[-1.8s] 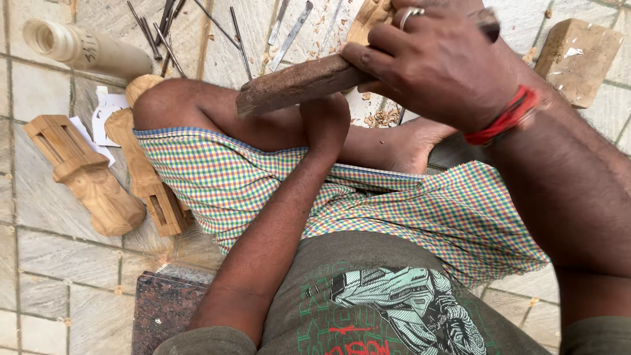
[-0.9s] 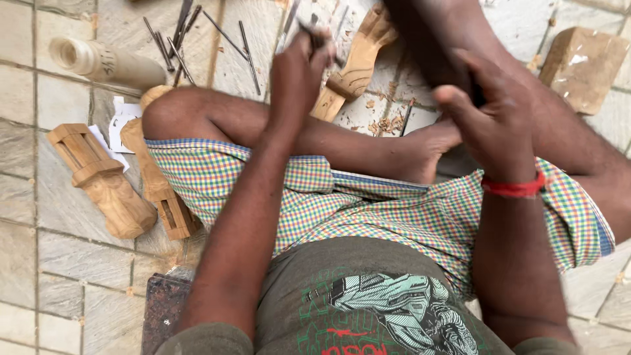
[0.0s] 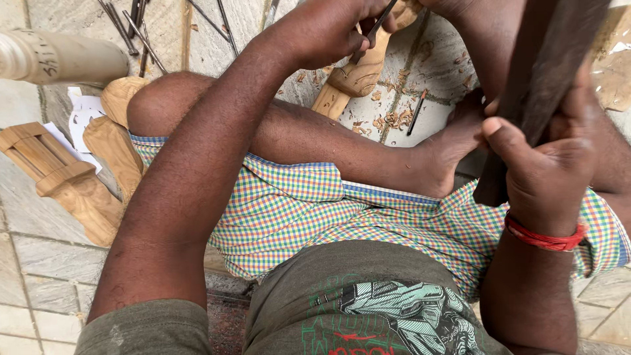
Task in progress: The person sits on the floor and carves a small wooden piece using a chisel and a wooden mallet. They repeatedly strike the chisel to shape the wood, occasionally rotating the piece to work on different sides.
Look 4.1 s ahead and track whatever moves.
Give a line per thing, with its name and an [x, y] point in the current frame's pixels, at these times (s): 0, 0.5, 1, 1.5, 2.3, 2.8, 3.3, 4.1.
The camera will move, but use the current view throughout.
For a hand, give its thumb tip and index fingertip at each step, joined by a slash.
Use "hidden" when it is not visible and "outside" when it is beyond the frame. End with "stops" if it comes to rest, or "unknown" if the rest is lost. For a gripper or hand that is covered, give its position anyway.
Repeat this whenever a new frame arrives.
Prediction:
dark wooden mallet: [540, 74] [539, 52] [462, 46] [495, 43] [502, 70] [362, 51] [249, 87] [278, 88]
narrow steel chisel: [374, 32] [377, 31] [389, 21] [380, 24] [303, 52] [301, 68] [306, 65] [323, 63]
left hand: [372, 37]/[388, 27] [369, 42]/[379, 34] [364, 42]/[377, 33] [355, 44]/[369, 35] [320, 46]/[315, 40] [320, 59]/[319, 47] [320, 52]/[327, 49] [324, 50]/[325, 41]
right hand: [492, 126]/[559, 60] [490, 90]/[543, 12] [449, 106]/[492, 7] [446, 99]/[506, 13] [464, 114]/[522, 46] [432, 109]/[480, 64] [339, 59]/[312, 33] [352, 45]/[328, 20]

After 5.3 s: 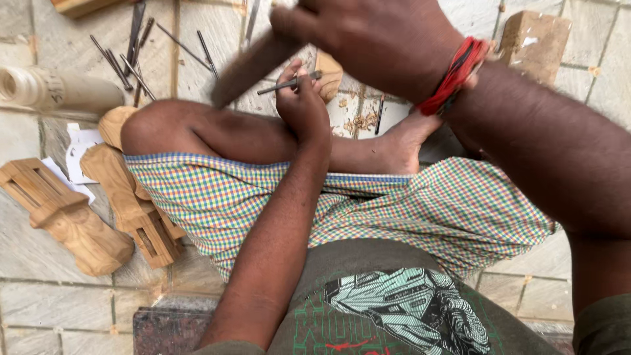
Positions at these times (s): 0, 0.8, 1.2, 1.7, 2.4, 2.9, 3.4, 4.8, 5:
dark wooden mallet: [258, 61] [249, 64] [271, 57] [282, 59] [294, 71] [275, 54] [289, 67] [523, 39] [517, 42]
narrow steel chisel: [290, 83] [293, 82] [297, 81] [305, 78] [313, 83] [304, 77] [302, 83] [263, 73] [291, 38]
left hand: [301, 76]/[302, 70] [306, 73]/[307, 67] [310, 73]/[312, 71] [316, 75]/[316, 71] [317, 78]/[321, 82] [320, 75]/[319, 71] [322, 74]/[321, 75] [269, 74]/[257, 63] [300, 55]/[296, 44]
right hand: [314, 46]/[300, 30] [330, 42]/[300, 21] [329, 45]/[302, 18] [325, 52]/[313, 30] [336, 50]/[309, 22] [327, 60]/[304, 23] [331, 60]/[318, 33] [522, 37]/[514, 42] [518, 37]/[508, 40]

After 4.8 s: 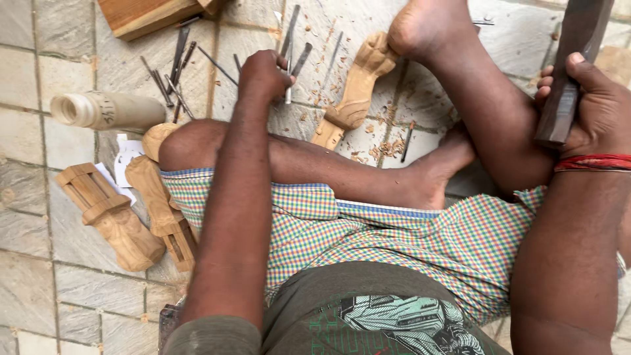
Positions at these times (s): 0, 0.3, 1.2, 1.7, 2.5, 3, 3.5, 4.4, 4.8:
dark wooden mallet: [575, 59] [567, 63] [434, 85] [440, 85] [424, 81] [454, 86] [451, 87] [249, 86] [243, 99]
narrow steel chisel: [289, 77] [317, 45] [382, 79] [385, 74] [371, 74] [362, 59] [298, 97] [304, 96] [309, 98]
left hand: [294, 79]/[284, 66] [324, 63]/[322, 51] [367, 89]/[380, 83] [369, 86]/[377, 84] [359, 83]/[367, 81] [352, 73]/[355, 64] [314, 92]/[313, 89] [315, 94]/[316, 93] [314, 91]/[318, 96]
right hand: [574, 58]/[565, 62] [569, 58]/[557, 59] [420, 136]/[453, 79] [421, 124]/[450, 74] [419, 132]/[441, 69] [426, 120]/[456, 74] [415, 114]/[456, 72] [323, 73]/[284, 61] [315, 77]/[281, 62]

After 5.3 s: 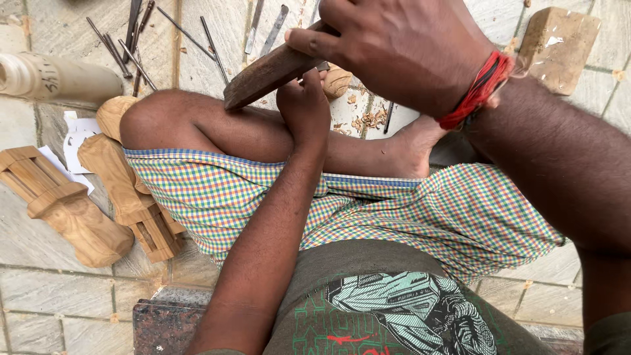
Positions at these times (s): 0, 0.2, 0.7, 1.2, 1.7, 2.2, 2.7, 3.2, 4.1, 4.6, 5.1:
dark wooden mallet: [276, 69] [255, 64] [273, 61] [249, 59] [284, 64] [273, 57] [265, 52] [258, 66] [297, 70] [336, 30] [584, 44]
narrow steel chisel: [317, 68] [306, 65] [315, 68] [300, 71] [326, 67] [316, 64] [310, 66] hidden hidden [326, 77] [225, 20]
left hand: [310, 65]/[322, 70] [311, 65]/[323, 71] [312, 65]/[322, 64] [311, 64]/[317, 66] [313, 62]/[319, 68] [316, 61]/[319, 69] [315, 59]/[321, 63] [319, 59]/[320, 62] [330, 64]/[325, 67] [315, 54]/[316, 50] [225, 39]/[217, 34]
right hand: [341, 51]/[303, 30] [325, 50]/[285, 25] [331, 50]/[299, 28] [342, 35]/[299, 19] [343, 52]/[312, 29] [339, 49]/[309, 26] [347, 38]/[307, 15] [340, 56]/[295, 30] [357, 57]/[319, 37] [414, 47]/outside [588, 32]/[566, 36]

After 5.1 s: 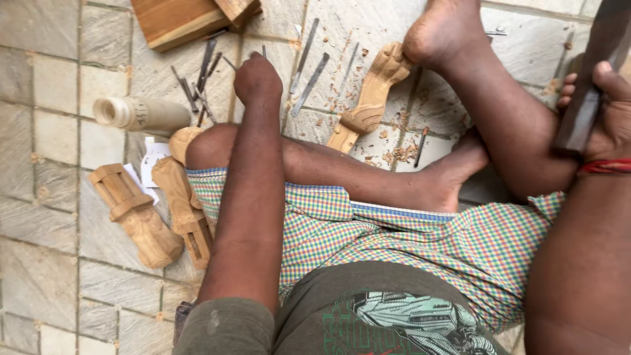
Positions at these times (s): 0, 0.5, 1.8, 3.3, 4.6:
dark wooden mallet: [595, 74] [572, 62] [478, 75] [445, 66] [422, 64]
narrow steel chisel: [263, 53] [271, 68] stops
wide flat steel chisel: [312, 83] [320, 80] [389, 71] [389, 71] [370, 71]
left hand: [265, 69]/[260, 66] [311, 95]/[298, 88] [381, 82]/[389, 75] [370, 83]/[378, 80] [358, 86]/[365, 81]
right hand: [597, 62]/[577, 66] [569, 64]/[558, 65] [452, 102]/[491, 43] [435, 113]/[460, 49] [438, 121]/[453, 59]

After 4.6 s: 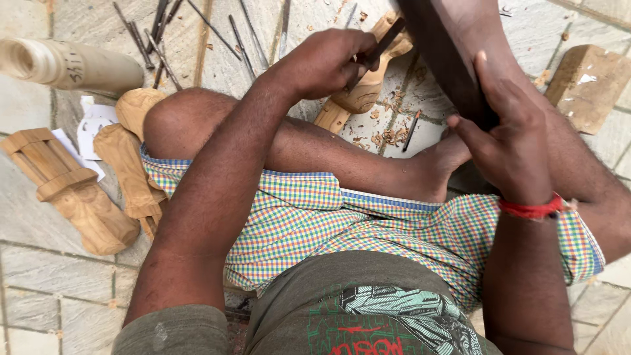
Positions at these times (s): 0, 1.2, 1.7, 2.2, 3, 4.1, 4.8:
dark wooden mallet: [446, 54] [603, 94] [605, 88] [596, 86] [582, 77] [564, 91] [550, 90]
small carved wooden leg: [362, 87] [378, 87] [418, 80] [417, 70] [406, 79] stops
wide flat steel chisel: [378, 51] [385, 63] [391, 45] [393, 68] [362, 24] [378, 5] [429, 24]
left hand: [363, 69]/[372, 64] [358, 81]/[364, 68] [386, 71]/[405, 64] [384, 108]/[373, 82] [373, 3]/[377, 29] [389, 38]/[387, 25] [421, 47]/[447, 21]
right hand: [451, 123]/[485, 56] [566, 111]/[574, 102] [568, 104]/[577, 92] [564, 99]/[570, 88] [556, 98]/[563, 84] [550, 100]/[559, 80] [523, 106]/[557, 67]

